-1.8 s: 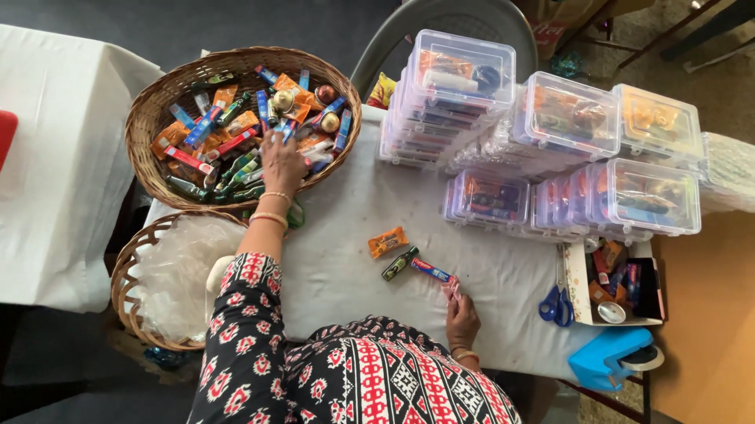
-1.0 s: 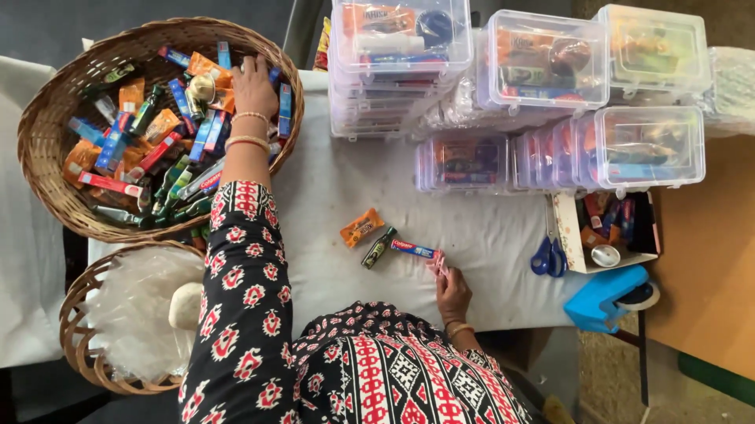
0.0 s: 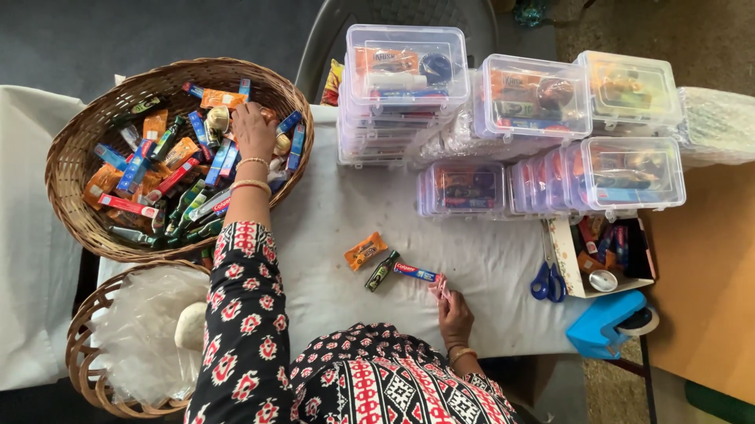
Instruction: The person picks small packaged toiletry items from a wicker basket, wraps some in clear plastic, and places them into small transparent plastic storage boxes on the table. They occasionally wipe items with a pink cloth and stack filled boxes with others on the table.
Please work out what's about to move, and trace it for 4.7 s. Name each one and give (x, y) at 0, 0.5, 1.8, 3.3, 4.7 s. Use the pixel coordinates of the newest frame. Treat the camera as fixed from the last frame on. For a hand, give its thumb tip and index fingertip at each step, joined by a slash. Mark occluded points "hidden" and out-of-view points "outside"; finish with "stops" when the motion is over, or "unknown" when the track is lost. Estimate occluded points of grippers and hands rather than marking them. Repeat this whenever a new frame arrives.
pink cloth: (440, 287) (440, 292) (385, 338) (419, 349) (419, 347)
small round copper-lidded jar: hidden (297, 181) (368, 286) hidden (402, 303)
left hand: (275, 122)/(258, 110) (298, 183)/(291, 172) (386, 292)/(377, 259) (395, 284)/(406, 271) (413, 320)/(408, 293)
right hand: (442, 296)/(447, 293) (443, 297)/(446, 293) (398, 303)/(382, 281) (411, 313)/(406, 290) (410, 295)/(402, 304)

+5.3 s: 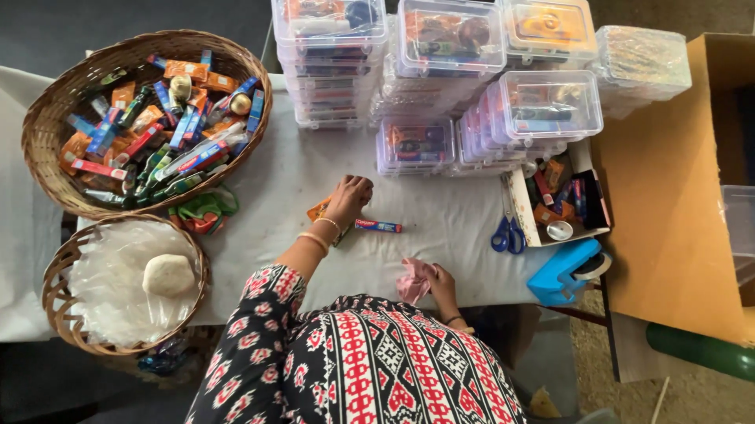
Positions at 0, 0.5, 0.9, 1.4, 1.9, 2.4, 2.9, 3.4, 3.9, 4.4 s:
pink cloth: (414, 280) (422, 276) (420, 232) (425, 219) stops
clear plastic bag: hidden hidden hidden hidden hidden hidden hidden (144, 295) (148, 286) (275, 232)
left hand: (366, 198)/(370, 187) (349, 203)/(356, 188) (284, 273)/(288, 263) (147, 294)/(136, 286) (146, 277)/(139, 280) (153, 281)/(147, 281) (148, 284)/(142, 282) (114, 303)/(112, 304) (105, 303)/(104, 299) (240, 229)/(245, 226)
right hand: (425, 267)/(424, 273) (433, 268)/(436, 266) (431, 230)/(438, 225) (428, 230)/(445, 220) (423, 228)/(444, 219) (213, 264)/(201, 248) (180, 300)/(143, 272) (183, 301)/(143, 279) (178, 268)/(172, 245) (301, 245)/(300, 232)

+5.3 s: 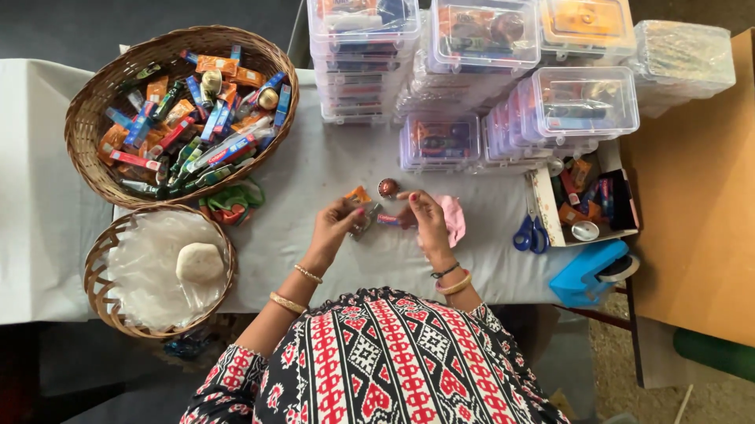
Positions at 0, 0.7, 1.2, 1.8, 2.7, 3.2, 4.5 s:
clear plastic bag: (381, 217) (374, 208) (368, 207) (370, 211) (366, 220) (365, 224) (365, 229)
left hand: (361, 212)/(363, 209) (348, 210)/(352, 207) (337, 209)/(336, 211) (344, 220)/(339, 218) (337, 222)/(335, 222) (336, 224)/(330, 221) (342, 243)/(346, 233)
right hand: (414, 197)/(402, 199) (413, 208)/(411, 198) (410, 219)/(408, 217) (411, 217)/(409, 214) (406, 223)/(407, 221) (409, 226)/(409, 223) (398, 235)/(383, 219)

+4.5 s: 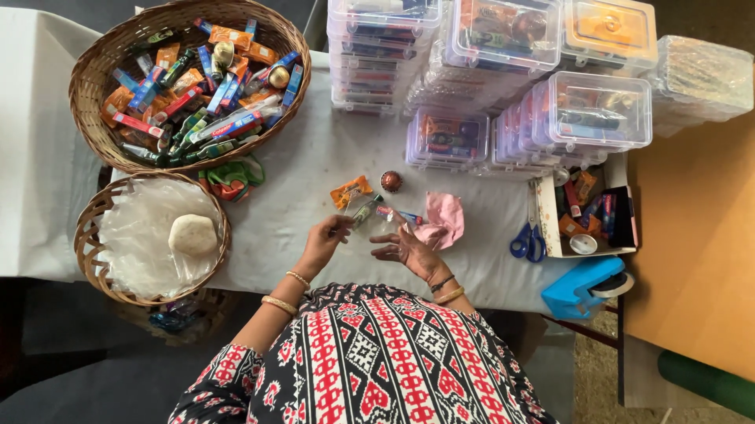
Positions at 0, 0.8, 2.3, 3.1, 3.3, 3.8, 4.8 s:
small dark green bottle: (366, 211) (363, 220) (413, 213) (360, 187) (383, 187) (392, 220) (379, 220)
small orange soap packet: (350, 192) (350, 192) (350, 192) (354, 200) (373, 196) (380, 199) (380, 199)
clear plastic bag: (370, 219) (332, 217) (357, 212) (340, 220) (340, 223) (354, 210) (343, 201)
left hand: (345, 230)/(350, 221) (308, 228)/(310, 209) (337, 222)/(345, 213) (340, 238)/(344, 231) (342, 231)/(341, 229) (349, 217)/(347, 214) (349, 217)/(347, 211)
right hand: (404, 228)/(389, 210) (373, 228)/(366, 205) (412, 223)/(422, 211) (360, 196)/(371, 183) (381, 195)/(392, 185) (393, 229)/(401, 217) (394, 225)/(391, 219)

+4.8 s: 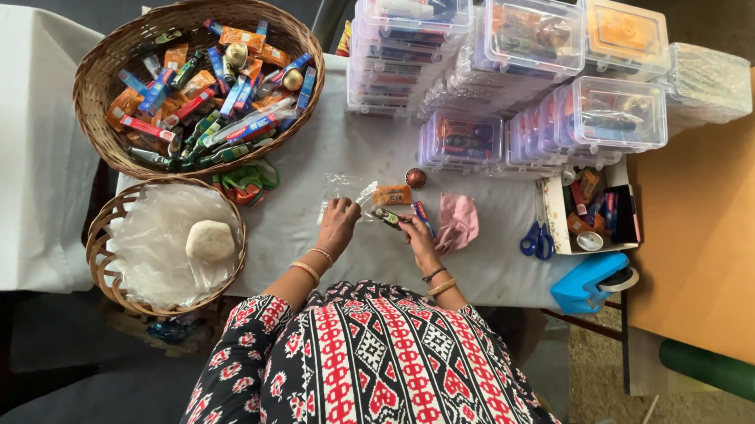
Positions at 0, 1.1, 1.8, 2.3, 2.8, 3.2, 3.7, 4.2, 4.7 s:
small dark green bottle: (388, 218) (351, 213) (352, 207) (351, 204) stops
red and blue toothpaste box: (422, 217) (422, 217) (422, 217) (422, 217) (413, 221) (399, 204) (385, 200) (363, 192) (354, 190)
left hand: (359, 215)/(357, 209) (334, 220)/(334, 197) (333, 204)/(340, 188) (331, 206)/(339, 186) (333, 207)/(339, 187) (333, 208)/(338, 185) stops
right hand: (401, 223)/(398, 217) (362, 225)/(363, 210) (371, 221)/(369, 206) (396, 222)/(398, 206) (416, 235)/(420, 218) (404, 215)/(407, 199) (396, 209)/(395, 198) (386, 201)/(392, 184) (380, 200)/(389, 181)

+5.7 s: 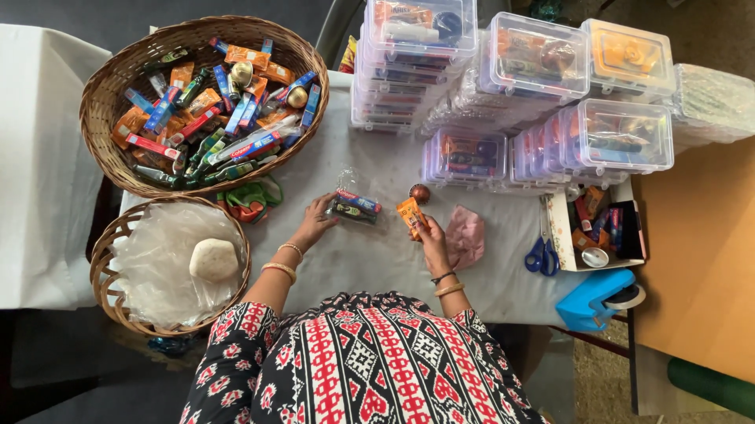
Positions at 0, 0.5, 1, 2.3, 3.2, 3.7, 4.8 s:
small round copper-lidded jar: (420, 193) (420, 193) (420, 193) (417, 195) (379, 194) stops
small orange soap packet: (412, 217) (405, 214) (373, 194) (356, 186) stops
right hand: (417, 222)/(414, 213) (416, 217)/(414, 210) (390, 199)/(392, 191) (412, 207)/(423, 188) (380, 203)/(392, 192) (380, 199)/(394, 193) (384, 196)/(388, 188)

